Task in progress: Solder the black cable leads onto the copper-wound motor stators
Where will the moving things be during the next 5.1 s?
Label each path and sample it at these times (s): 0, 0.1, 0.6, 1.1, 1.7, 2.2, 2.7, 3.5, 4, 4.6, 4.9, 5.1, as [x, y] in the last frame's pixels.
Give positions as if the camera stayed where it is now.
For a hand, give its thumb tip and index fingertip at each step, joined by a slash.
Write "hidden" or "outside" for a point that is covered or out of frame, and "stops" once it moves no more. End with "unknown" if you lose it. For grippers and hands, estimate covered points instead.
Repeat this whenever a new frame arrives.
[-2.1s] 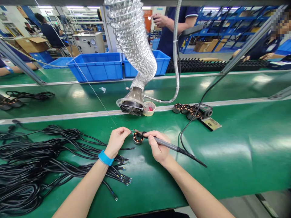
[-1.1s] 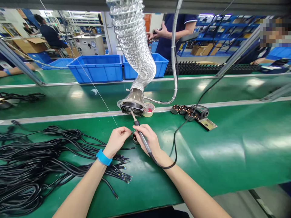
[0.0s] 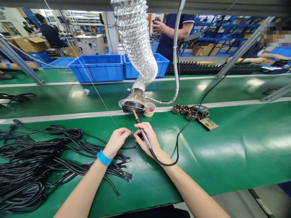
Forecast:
grey soldering iron: [143, 133] [143, 133] [144, 136] [153, 138] [165, 147] [167, 143] [160, 144] [140, 137] [141, 139] [146, 136] [148, 138] [155, 140]
black power cable: [130, 133] [130, 133] [130, 134] [131, 136] [132, 136] [132, 135] [132, 135] [129, 137] [131, 138] stops
left hand: [132, 131]/[130, 135] [132, 131]/[130, 135] [133, 132]/[132, 137] [135, 134]/[134, 139] [135, 134]/[134, 138] [135, 134]/[133, 138] [136, 133]/[134, 138] [135, 137]/[135, 139] [136, 135]/[133, 140] [136, 134]/[133, 139] [137, 137]/[134, 142] [138, 137]/[134, 142]
right hand: [137, 134]/[135, 126] [137, 135]/[135, 126] [140, 135]/[138, 127] [147, 134]/[145, 128] [153, 139]/[147, 142] [156, 137]/[149, 139] [152, 138]/[147, 135] [138, 137]/[131, 131] [139, 139]/[133, 133] [141, 136]/[139, 129] [142, 137]/[141, 129] [149, 136]/[147, 131]

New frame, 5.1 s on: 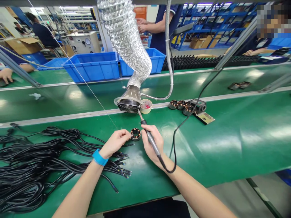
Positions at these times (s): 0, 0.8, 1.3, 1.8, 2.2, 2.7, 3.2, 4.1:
grey soldering iron: [150, 136] [158, 150] [160, 149] [162, 148] [163, 148] [166, 148] [169, 150] [165, 150]
thin solder wire: [97, 99] [98, 99] [99, 100] [99, 100] [99, 99] [94, 97] [93, 96] [93, 95]
left hand: [134, 134]/[130, 139] [133, 133]/[130, 138] [133, 133]/[131, 138] [133, 133]/[131, 138] [133, 133]/[131, 138] [133, 134]/[129, 138] [133, 133]/[130, 137] [131, 128]/[128, 135]
right hand: [144, 132]/[142, 128] [148, 142]/[143, 146] [150, 140]/[144, 145] [152, 139]/[146, 143] [152, 139]/[145, 143] [155, 138]/[149, 142] stops

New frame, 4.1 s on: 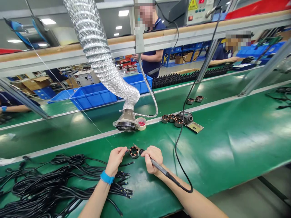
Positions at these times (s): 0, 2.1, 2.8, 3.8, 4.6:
grey soldering iron: [155, 163] [167, 149] [149, 153] [145, 155] [143, 153]
copper-wound motor stator: [171, 118] hidden [143, 153] [139, 153] [136, 153]
black power cable: [126, 150] [111, 145] stops
left hand: [128, 146]/[126, 153] [128, 161]/[129, 160] [136, 155]/[137, 158] [134, 153]/[135, 156] [131, 165]/[130, 167]
right hand: [146, 155]/[142, 157] [165, 150]/[160, 139] [149, 156]/[142, 149] [140, 157]/[137, 150] [138, 156]/[136, 148]

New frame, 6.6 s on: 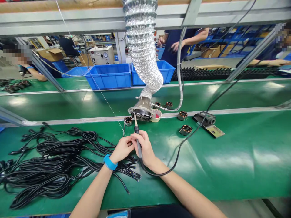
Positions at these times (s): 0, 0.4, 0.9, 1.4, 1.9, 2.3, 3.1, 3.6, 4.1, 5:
grey soldering iron: [138, 140] [145, 141] [150, 141] [162, 147] [164, 146] [164, 147] [146, 141] [143, 144] [145, 144] [160, 148]
black power cable: [130, 143] [133, 141] [133, 137] [133, 137] [133, 136] [133, 137] [133, 140] [133, 141] stops
left hand: [139, 144]/[139, 144] [138, 142]/[137, 144] [138, 137]/[137, 140] [138, 136]/[138, 139] [138, 136]/[137, 139] [138, 136]/[137, 139] [137, 139]/[137, 142] stops
right hand: [135, 141]/[130, 135] [142, 141]/[137, 136] [146, 139]/[143, 133] [153, 141]/[148, 143] [155, 139]/[149, 141] [155, 140]/[150, 142] [142, 140]/[139, 133] [141, 144]/[135, 136] [141, 144]/[137, 137] [151, 142]/[146, 145]

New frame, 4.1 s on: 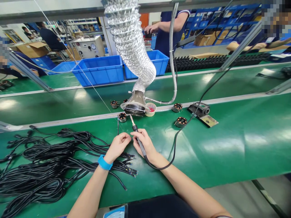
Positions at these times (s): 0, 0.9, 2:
grey soldering iron: [139, 140] [154, 144] [160, 141]
right hand: [136, 140]/[130, 133] [145, 138]/[140, 142] [150, 136]/[144, 139]

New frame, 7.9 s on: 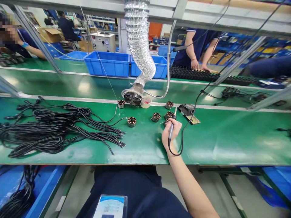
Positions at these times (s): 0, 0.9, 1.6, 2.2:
grey soldering iron: [172, 128] [172, 127] [156, 129] [135, 118]
thin solder wire: [110, 85] hidden [111, 84] [103, 82]
right hand: [171, 122]/[170, 119] [170, 122]/[169, 119] [153, 126]/[152, 121] [131, 117]/[129, 110]

